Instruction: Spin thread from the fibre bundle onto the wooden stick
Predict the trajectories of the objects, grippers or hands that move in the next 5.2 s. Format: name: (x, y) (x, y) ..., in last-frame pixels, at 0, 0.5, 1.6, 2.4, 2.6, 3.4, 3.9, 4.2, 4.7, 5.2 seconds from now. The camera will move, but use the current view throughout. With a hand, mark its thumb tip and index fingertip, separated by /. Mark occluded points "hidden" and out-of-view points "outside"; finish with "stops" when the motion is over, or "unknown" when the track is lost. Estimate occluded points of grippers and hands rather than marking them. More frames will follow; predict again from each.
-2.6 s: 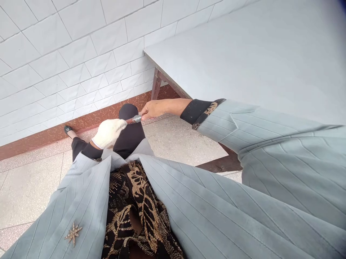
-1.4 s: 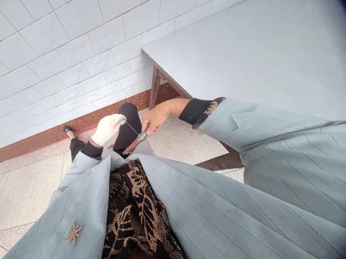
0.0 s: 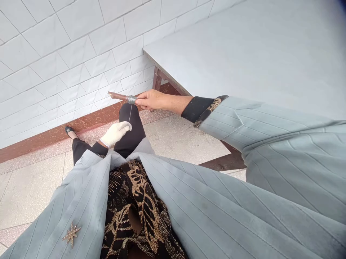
wooden stick wound with grey thread: (132, 100) (140, 133) (139, 132) (136, 108) (139, 129) (138, 119) (131, 103) (134, 111) (130, 117) (133, 105)
coil of grey wire-like thread: (128, 128) hidden (120, 120) (126, 124) (119, 118) (123, 124) (126, 127) (130, 132) (124, 126) (130, 130)
left hand: (128, 127)/(130, 130) (122, 124)/(125, 126) (118, 120)/(121, 120) (124, 124)/(128, 125) (116, 119)/(121, 120) (127, 129)/(128, 133) (127, 127)/(129, 130) (130, 131)/(131, 135) (126, 123)/(129, 126) (131, 130)/(132, 135)
right hand: (134, 105)/(137, 110) (145, 134)/(151, 133) (144, 134)/(148, 134) (140, 109)/(142, 109) (146, 130)/(145, 131) (144, 121)/(143, 121) (132, 108)/(137, 111) (139, 114)/(140, 114) (134, 122)/(138, 124) (137, 109)/(138, 108)

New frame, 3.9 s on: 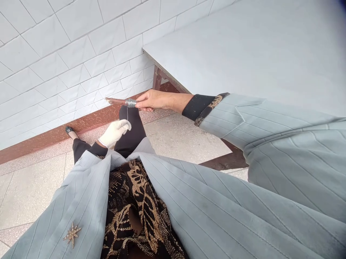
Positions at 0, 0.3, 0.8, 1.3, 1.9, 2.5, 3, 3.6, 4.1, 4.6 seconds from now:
wooden stick wound with grey thread: (131, 103) (134, 111) (130, 116) (133, 105) (135, 125) (137, 117) (127, 105) (139, 127) (127, 110) (137, 122)
left hand: (127, 127)/(129, 130) (130, 130)/(131, 135) (125, 123)/(129, 126) (131, 130)/(132, 134) (124, 123)/(126, 126) (125, 126)/(128, 130) (127, 124)/(130, 129) (124, 125)/(126, 128) (127, 126)/(128, 129) (120, 122)/(124, 125)
right hand: (132, 108)/(137, 111) (139, 114)/(140, 114) (133, 122)/(138, 123) (137, 109)/(138, 108) (139, 127)/(142, 127) (142, 118)/(141, 118) (129, 112)/(134, 116) (145, 127)/(146, 127) (130, 114)/(135, 118) (142, 124)/(145, 124)

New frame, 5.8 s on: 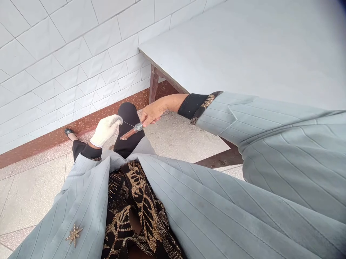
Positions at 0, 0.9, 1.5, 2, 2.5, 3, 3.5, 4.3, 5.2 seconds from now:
wooden stick wound with grey thread: (138, 127) (135, 111) (128, 114) (134, 106) (123, 106) (137, 121) (126, 117) (135, 130) (138, 133)
coil of grey wire-like thread: (119, 122) (123, 127) (126, 130) (121, 124) (120, 124) hidden hidden (124, 125) (115, 117)
left hand: (118, 122)/(122, 124) (120, 124)/(123, 127) (126, 127)/(128, 131) (121, 124)/(125, 127) (121, 123)/(124, 126) (122, 126)/(123, 128) unknown
right hand: (142, 129)/(148, 127) (137, 115)/(142, 114) (131, 119)/(139, 120) (137, 111)/(141, 111) (129, 114)/(128, 115) (142, 122)/(143, 121) (133, 122)/(133, 123) (141, 132)/(143, 131) (146, 131)/(144, 133)

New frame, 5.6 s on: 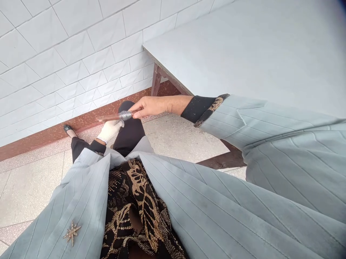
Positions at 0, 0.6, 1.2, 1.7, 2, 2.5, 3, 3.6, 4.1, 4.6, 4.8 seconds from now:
wooden stick wound with grey thread: (126, 116) (136, 130) (131, 111) (127, 97) (129, 98) (128, 99) (129, 97) (139, 135) (131, 103) (141, 135) (134, 126)
coil of grey wire-like thread: (116, 116) (117, 119) (128, 130) (124, 126) (130, 130) (132, 130) (123, 129) (124, 125) (131, 131) (124, 127) (124, 127)
right hand: (135, 120)/(131, 120) (144, 129)/(142, 131) (138, 114)/(136, 113) (129, 106)/(131, 110) (132, 104)/(132, 106) (131, 105)/(132, 106) (131, 103)/(132, 105) (143, 133)/(144, 134) (133, 109)/(141, 111) (147, 134)/(149, 134) (140, 132)/(143, 132)

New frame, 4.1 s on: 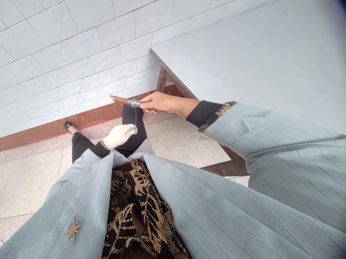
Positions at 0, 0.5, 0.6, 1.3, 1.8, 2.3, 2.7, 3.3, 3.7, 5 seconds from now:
wooden stick wound with grey thread: (135, 104) (143, 136) (137, 127) (136, 110) (135, 99) (138, 115) (138, 129) (138, 107) (142, 133) (135, 99)
coil of grey wire-like thread: (132, 131) (126, 127) (126, 127) (128, 128) (129, 129) hidden hidden hidden (126, 125) (125, 126)
left hand: (132, 131)/(135, 134) (125, 127)/(128, 130) (128, 128)/(131, 132) (129, 130)/(129, 132) (131, 128)/(134, 133) (127, 126)/(128, 128) (130, 127)/(132, 131) (127, 126)/(129, 128) (125, 125)/(128, 126) (130, 120)/(132, 127)
right hand: (137, 109)/(144, 112) (149, 136)/(150, 135) (143, 133)/(146, 133) unknown

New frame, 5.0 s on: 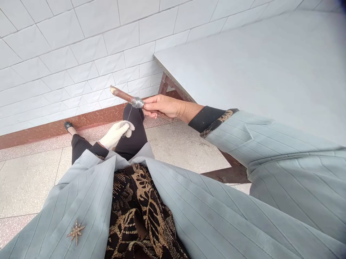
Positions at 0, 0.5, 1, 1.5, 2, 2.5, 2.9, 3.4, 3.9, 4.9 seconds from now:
wooden stick wound with grey thread: (138, 103) (140, 98) (144, 96) (141, 103) (134, 110) (126, 124) (125, 127) stops
coil of grey wire-like thread: (126, 129) (138, 126) (128, 124) (113, 119) (112, 133) (110, 137) (110, 135) (112, 134) (115, 137) (107, 139)
left hand: (132, 124)/(133, 130) (132, 112)/(145, 125) (134, 126)/(134, 118) (118, 116)/(118, 113) (113, 124)/(117, 128) (115, 132)/(115, 129) (115, 138)/(116, 128) (116, 138)/(117, 128) (119, 138)/(120, 137) (106, 132)/(106, 133)
right hand: (139, 107)/(143, 110) (135, 112)/(138, 105) (137, 108)/(141, 102) (135, 116)/(136, 112) (128, 115)/(130, 113) (121, 130)/(122, 127) (119, 133)/(121, 131) (120, 134)/(121, 132) (119, 134)/(121, 133) (122, 134)/(122, 131)

